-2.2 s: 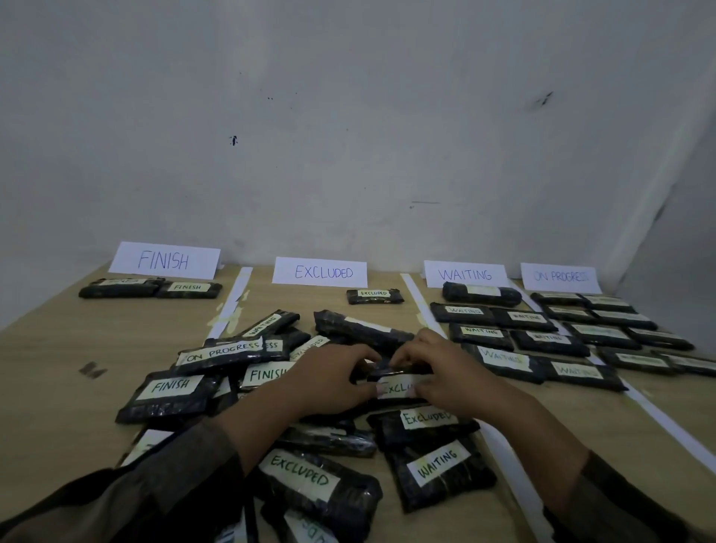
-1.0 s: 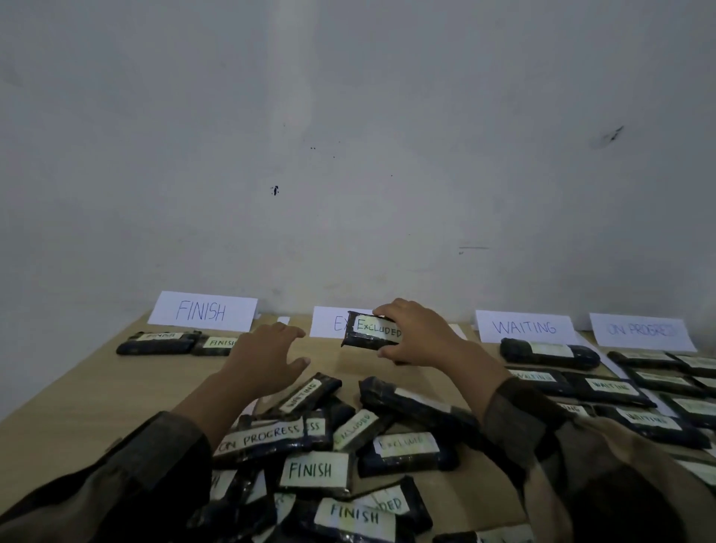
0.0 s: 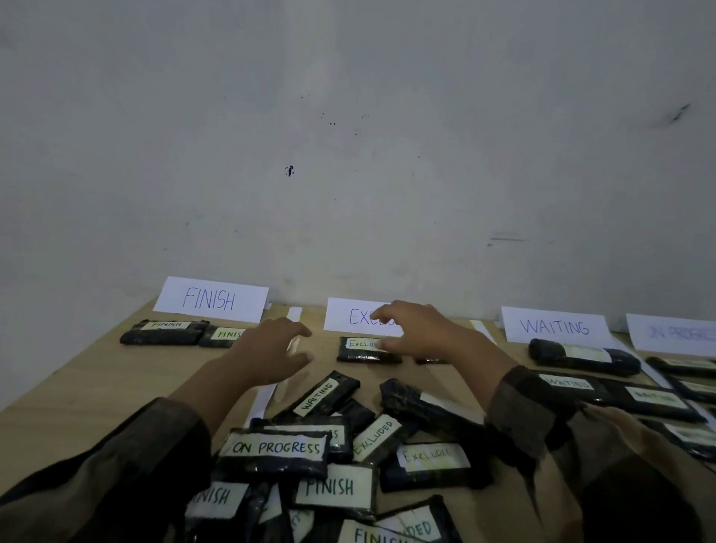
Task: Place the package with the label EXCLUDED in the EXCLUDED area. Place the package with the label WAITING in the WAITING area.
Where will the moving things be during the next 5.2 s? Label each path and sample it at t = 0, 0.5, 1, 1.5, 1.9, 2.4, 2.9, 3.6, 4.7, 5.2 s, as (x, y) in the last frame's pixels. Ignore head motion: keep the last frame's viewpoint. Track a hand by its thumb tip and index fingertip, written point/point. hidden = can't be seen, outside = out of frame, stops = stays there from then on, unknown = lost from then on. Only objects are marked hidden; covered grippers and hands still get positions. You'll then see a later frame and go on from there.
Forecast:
black package labeled WAITING: (318, 397) (318, 397) (370, 427) (369, 436) (378, 435) (405, 424) (550, 454) outside outside outside
left hand: (315, 352)/(312, 330) (347, 409)/(350, 385) (356, 412)/(373, 393) (362, 435)/(380, 391) (368, 413)/(388, 382) (382, 398)/(386, 380) (453, 403)/(461, 371) outside/(697, 480) outside outside
right hand: (375, 340)/(370, 313) (422, 426)/(415, 387) (455, 467)/(445, 393) (427, 456)/(428, 396) (389, 441)/(388, 372) (409, 434)/(414, 363) (528, 457)/(535, 379) outside outside outside

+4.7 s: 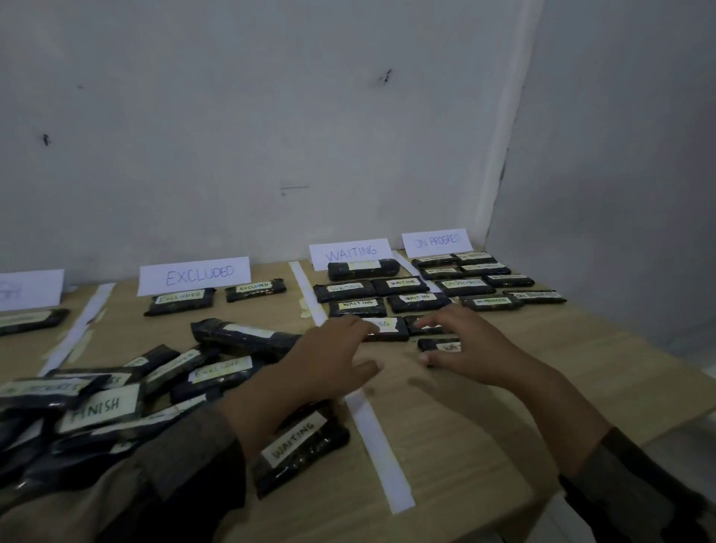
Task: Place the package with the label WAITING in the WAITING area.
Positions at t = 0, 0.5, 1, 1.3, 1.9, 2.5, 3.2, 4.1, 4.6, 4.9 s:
wide black package labeled WAITING: (299, 446) (299, 446) (299, 450) (292, 443) (300, 416) (386, 358) (383, 362) stops
left hand: (386, 357)/(383, 320) (280, 396)/(293, 362) (275, 461)/(273, 427) (274, 488)/(274, 418) (285, 431)/(287, 386) (339, 384)/(341, 339) (347, 379)/(348, 339) (163, 400)/(178, 369) (117, 451)/(143, 415) (115, 445)/(131, 405)
right hand: (416, 356)/(411, 321) (294, 429)/(282, 382) (285, 464)/(273, 418) (277, 459)/(272, 399) (290, 457)/(293, 381) (375, 384)/(384, 329) (373, 370)/(373, 329) (212, 432)/(203, 389) (176, 427)/(172, 397) (168, 426)/(167, 406)

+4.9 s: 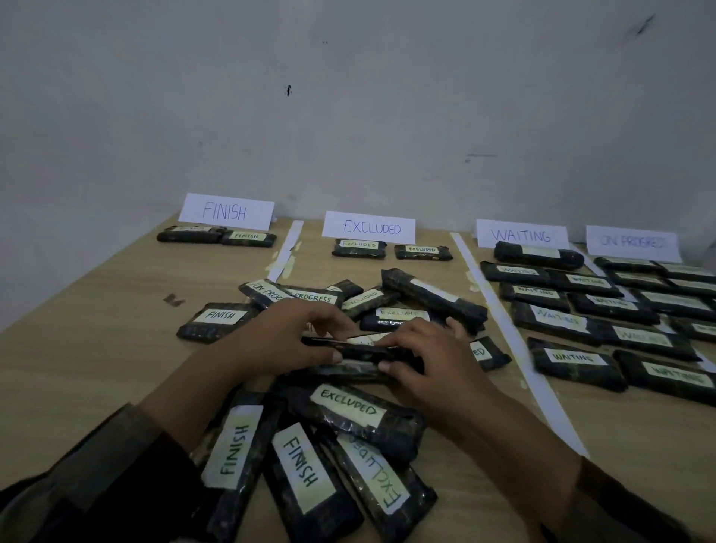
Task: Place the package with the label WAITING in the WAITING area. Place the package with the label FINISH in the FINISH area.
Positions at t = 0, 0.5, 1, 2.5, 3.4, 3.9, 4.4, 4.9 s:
flat black package labeled FINISH: (360, 347) (355, 340) (359, 344) (229, 245) (237, 252) stops
black package labeled ON PROGRESS: (268, 294) (268, 294) (268, 294) (268, 294) (268, 294) (277, 292) (301, 283) (400, 267)
left hand: (341, 355)/(357, 328) (342, 346)/(352, 313) (353, 345)/(356, 325) (189, 268)/(187, 244) (211, 278)/(213, 257) (247, 300)/(243, 285) (266, 275)/(260, 253) (361, 273)/(358, 230)
right hand: (379, 354)/(374, 337) (402, 341)/(385, 312) (380, 360)/(380, 323) (235, 252)/(245, 230) (236, 261)/(244, 247) (259, 309)/(269, 275) (305, 303)/(296, 256) (410, 290)/(407, 243)

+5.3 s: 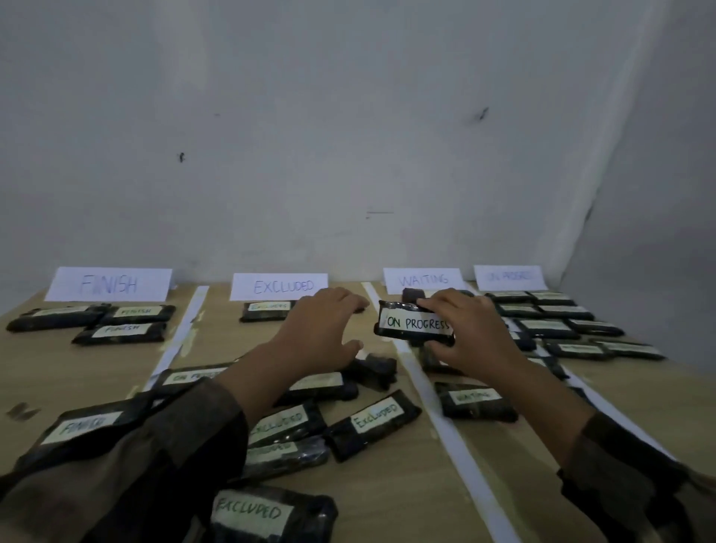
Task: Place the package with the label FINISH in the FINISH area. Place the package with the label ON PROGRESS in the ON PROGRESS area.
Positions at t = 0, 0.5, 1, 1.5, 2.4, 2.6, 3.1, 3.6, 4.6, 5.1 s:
black package labeled ON PROGRESS: (416, 324) (550, 335) (647, 359) (658, 374) (671, 375) (671, 375) (671, 375) hidden hidden hidden
long black package labeled EXCLUDED: (274, 458) (274, 458) (274, 458) (274, 458) (274, 458) (274, 458) (274, 458) (244, 460) (255, 371) (290, 307)
left hand: (366, 338)/(371, 296) (508, 344)/(507, 308) (630, 385)/(615, 354) (666, 420)/(647, 391) (571, 348)/(559, 319) (506, 335)/(496, 302) (349, 340)/(346, 306) (233, 414)/(237, 397) (187, 406)/(194, 347) (233, 333)/(232, 302)
right hand: (426, 344)/(418, 300) (559, 352)/(554, 312) (667, 376)/(652, 339) (681, 387)/(653, 359) (583, 336)/(577, 302) (516, 329)/(515, 294) (371, 358)/(368, 323) (268, 440)/(263, 405) (271, 387)/(260, 354) (315, 311)/(307, 294)

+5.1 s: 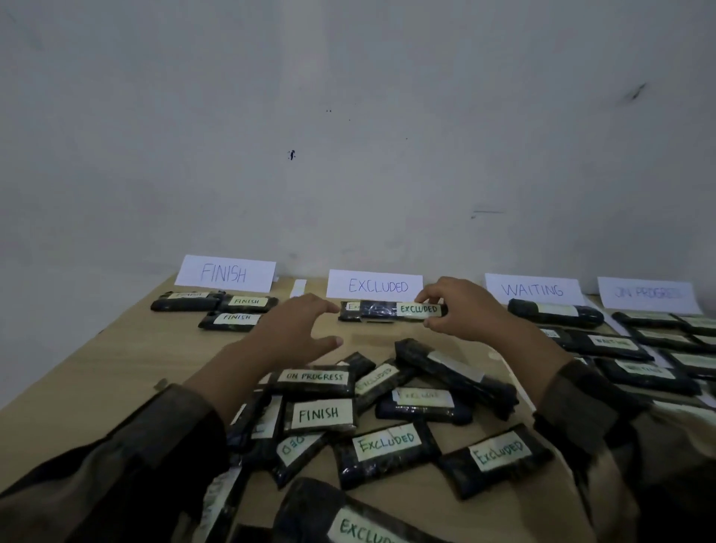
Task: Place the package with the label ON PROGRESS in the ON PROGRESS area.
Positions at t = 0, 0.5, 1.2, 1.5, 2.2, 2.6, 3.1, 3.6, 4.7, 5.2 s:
long black package labeled EXCLUDED: (394, 311) (436, 325) (438, 326) stops
small black package labeled FINISH: (321, 415) (321, 415) (321, 415) (321, 415) (324, 416) (337, 411) (301, 352) (204, 313) (159, 324) (161, 325)
left hand: (344, 337)/(342, 303) (380, 327)/(379, 306) (382, 332)/(384, 310) (366, 357)/(370, 331) (303, 421)/(314, 385) (316, 416)/(316, 394) (262, 368)/(256, 311) (137, 363)/(127, 319) (145, 366)/(144, 336) (235, 371)/(235, 339)
right hand: (424, 320)/(415, 300) (455, 329)/(445, 314) (438, 326)/(430, 307) (397, 364)/(387, 344) (330, 435)/(337, 389) (353, 422)/(354, 386) (310, 372)/(310, 326) (208, 326)/(215, 291) (175, 325)/(184, 300) (264, 357)/(264, 337)

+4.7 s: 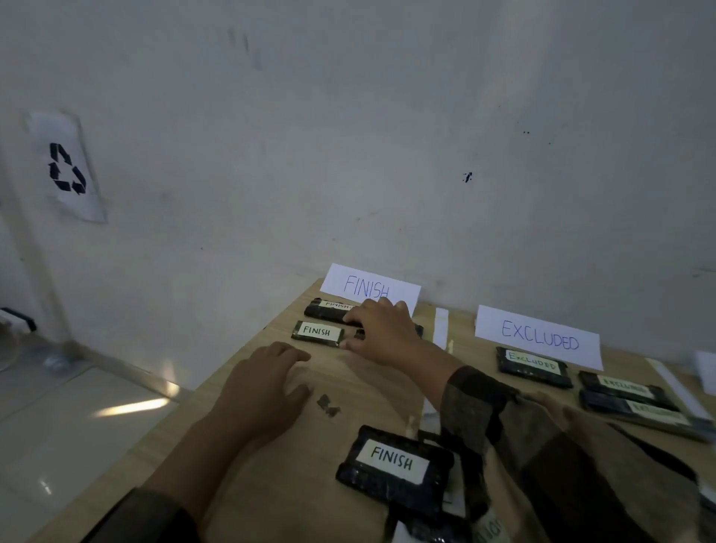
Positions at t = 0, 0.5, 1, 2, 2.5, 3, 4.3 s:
black package labeled ON PROGRESS: (487, 439) (487, 439) (487, 445) outside outside outside hidden
left hand: (316, 379)/(314, 346) (413, 415)/(409, 375) (480, 449)/(474, 401) outside outside outside outside
right hand: (338, 339)/(344, 314) (440, 404)/(434, 378) (500, 482)/(486, 408) outside outside outside outside

